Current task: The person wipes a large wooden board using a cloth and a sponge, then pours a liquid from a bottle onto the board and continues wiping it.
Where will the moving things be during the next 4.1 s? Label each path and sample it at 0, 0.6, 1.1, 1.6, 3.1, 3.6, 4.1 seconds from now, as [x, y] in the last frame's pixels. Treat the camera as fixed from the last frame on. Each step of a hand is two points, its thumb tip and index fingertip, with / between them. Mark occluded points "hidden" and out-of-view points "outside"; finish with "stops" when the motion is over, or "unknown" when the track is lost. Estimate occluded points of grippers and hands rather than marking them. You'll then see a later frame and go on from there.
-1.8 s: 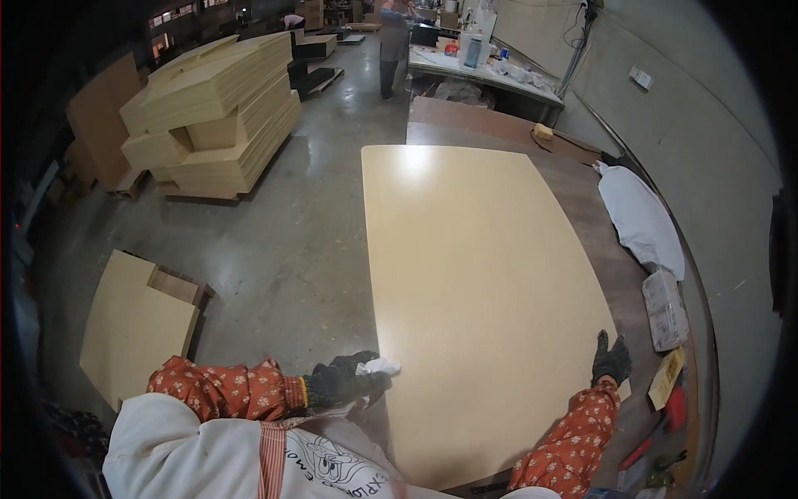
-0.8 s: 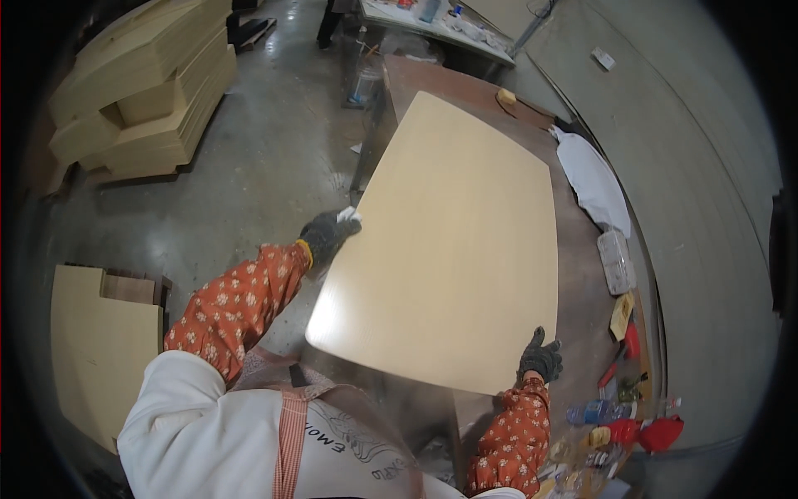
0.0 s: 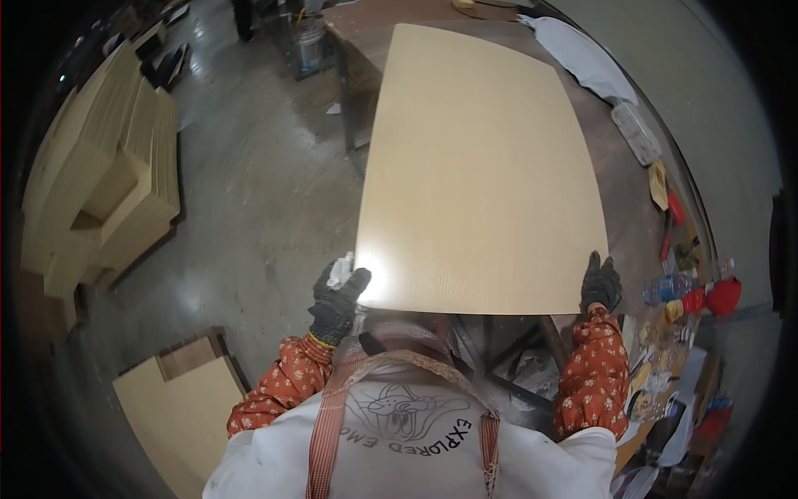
large light wooden board: [476, 175] [458, 156] [453, 156] [429, 145] [397, 136] [410, 130] [463, 166]
white wiping cloth: [340, 271] [294, 216] [393, 283] [301, 221] [225, 245] hidden hidden
left hand: [363, 276]/[356, 262] [299, 182]/[292, 180] [372, 239]/[380, 229] [293, 171]/[296, 169] [238, 232]/[239, 240] [209, 203]/[207, 216] [289, 81]/[283, 93]
right hand: [594, 253]/[611, 259] [554, 264]/[573, 255] [561, 277]/[567, 262] [457, 315]/[464, 298] [532, 116]/[548, 115] [559, 131]/[562, 143] [578, 232]/[597, 244]

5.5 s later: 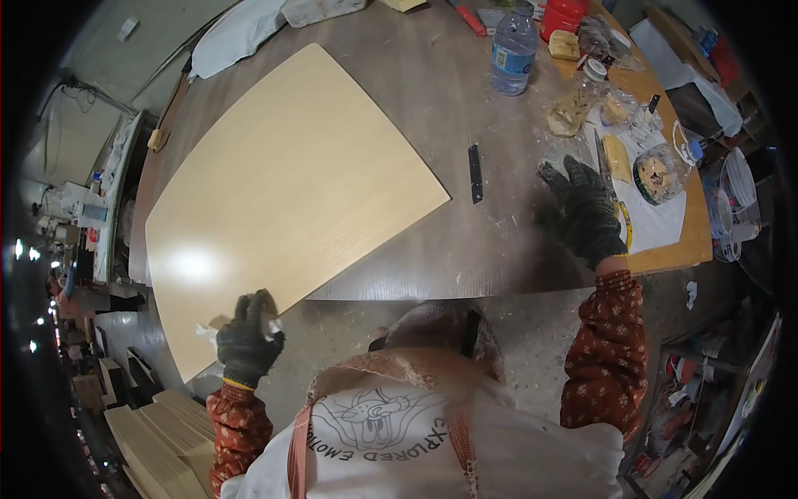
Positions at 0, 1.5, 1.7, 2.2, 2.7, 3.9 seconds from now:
white wiping cloth: [243, 331] [259, 369] [275, 365] [277, 361] [284, 358] [200, 335]
grey sanding sponge block: [557, 171] [231, 292] [196, 315] [231, 278] [190, 324] [351, 180]
left hand: [274, 336]/[254, 291] [267, 350]/[251, 346] [278, 352]/[270, 351] [275, 351]/[273, 352] [283, 350]/[281, 351] [193, 318]/[185, 318]
right hand: [545, 216]/[550, 168] [242, 301]/[224, 295] [204, 319]/[192, 317] [244, 286]/[219, 285] [200, 326]/[187, 328] [354, 195]/[331, 173]

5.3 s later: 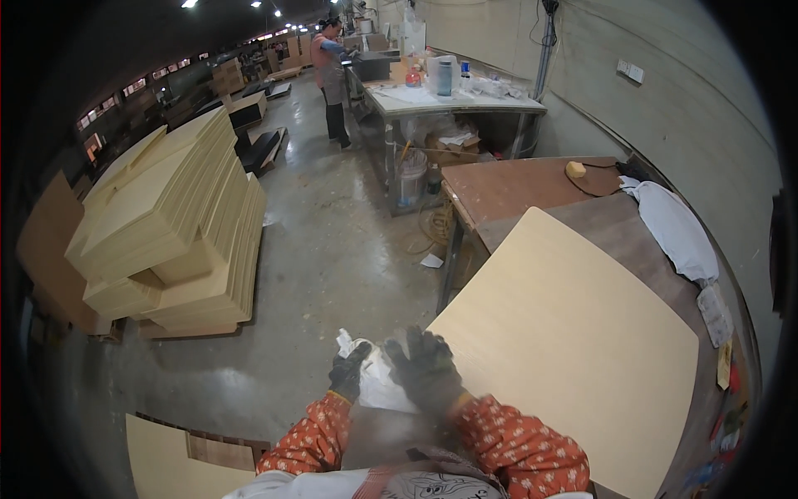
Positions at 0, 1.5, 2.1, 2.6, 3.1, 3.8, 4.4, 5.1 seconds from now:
white wiping cloth: [377, 374] outside outside outside outside outside outside outside
grey sanding sponge block: [401, 349] outside outside outside outside outside outside outside
left hand: [365, 345]/[363, 342] outside outside outside outside outside outside outside
right hand: [401, 366]/[396, 343] outside outside outside outside outside outside outside

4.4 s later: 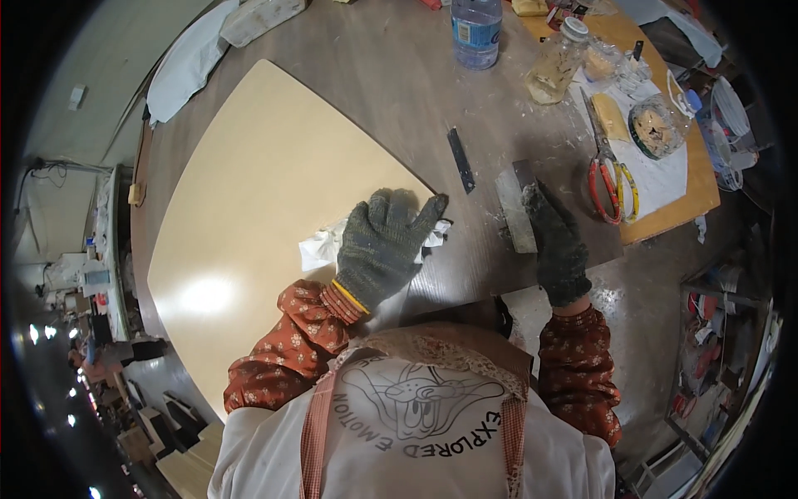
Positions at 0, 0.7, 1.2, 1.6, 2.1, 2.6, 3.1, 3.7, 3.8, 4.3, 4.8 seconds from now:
white wiping cloth: [368, 249] [357, 269] [306, 342] [272, 369] [270, 375] [268, 359] [300, 320] [302, 325] [301, 320] [323, 236] [326, 232]
grey sanding sponge block: [519, 208] [514, 197] [527, 174] [533, 124] [541, 143] stops
small thin wooden strip: hidden hidden hidden hidden hidden hidden hidden [655, 47] [659, 38] [488, 192] [454, 212]
left hand: [418, 249]/[444, 195] [397, 249]/[394, 210] [325, 326]/[304, 307] [276, 361]/[261, 346] [268, 363]/[252, 357] [284, 357]/[250, 342] [340, 325]/[306, 281] [334, 327]/[310, 283] [334, 324]/[309, 279] [368, 218]/[360, 180] [370, 217]/[366, 180]
right hand: [530, 210]/[525, 180] [534, 204]/[518, 178] [537, 189]/[532, 156] [518, 134]/[519, 95] [405, 233]/[405, 200] [578, 157]/[572, 133] [640, 54]/[627, 30] [670, 31]/[669, 26] [686, 36]/[684, 35] [521, 225]/[518, 206] [465, 256]/[468, 234]

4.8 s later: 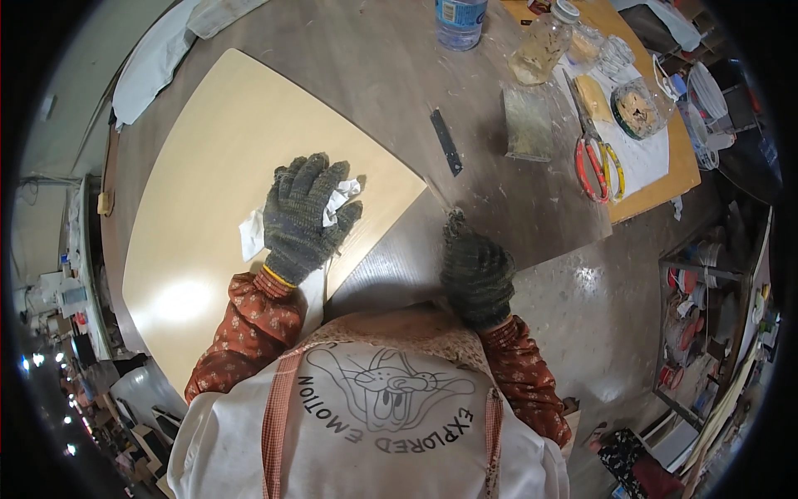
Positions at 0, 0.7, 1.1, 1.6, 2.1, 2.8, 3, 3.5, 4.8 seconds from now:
right hand: [452, 243]/[454, 219] [448, 250]/[443, 216] [433, 249]/[438, 222] [437, 236]/[441, 204] [431, 246]/[436, 213] [436, 248]/[439, 207] [437, 247]/[439, 207] [439, 245]/[440, 206] [437, 252]/[440, 213]

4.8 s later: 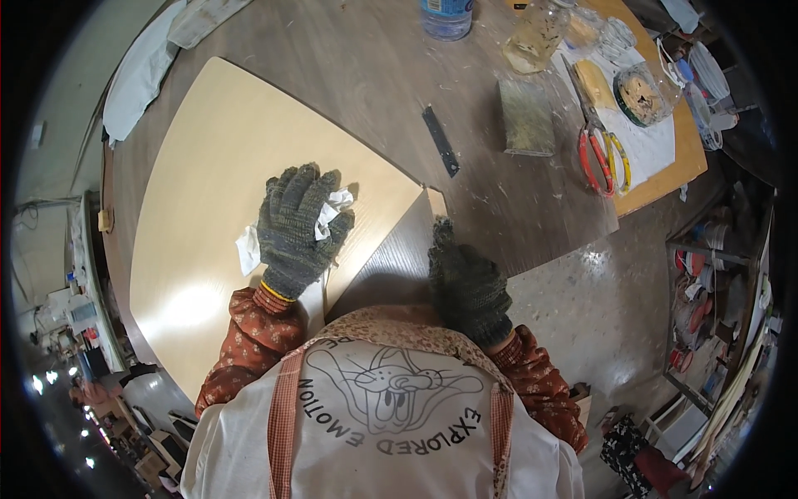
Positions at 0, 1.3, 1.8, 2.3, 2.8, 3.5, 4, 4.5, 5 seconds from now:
white wiping cloth: [299, 233] [302, 216] [314, 207] [357, 205] [373, 235] [317, 308] [314, 302] [267, 277] [196, 186]
small thin wooden strip: [438, 203] [437, 191] [443, 201] [491, 225] [675, 100] hidden hidden hidden hidden
yellow sponge-like block: [594, 85] [594, 85] [594, 85] [594, 85] [594, 85] [594, 85] [582, 83] [608, 80] [544, 228]
left hand: [343, 215]/[332, 176] [346, 195]/[343, 159] [365, 185]/[364, 147] [421, 212]/[431, 185] [421, 245]/[432, 214] [286, 264]/[244, 265] [297, 248]/[259, 251] [275, 228]/[246, 214] [181, 129]/[163, 131]
right hand: [437, 255]/[438, 216] [482, 218]/[474, 199] [487, 224]/[476, 200] [524, 267]/[521, 245] [691, 134]/[685, 110] [613, 47]/[607, 37] [595, 99]/[571, 54] [610, 111]/[608, 49] [518, 274]/[580, 193]

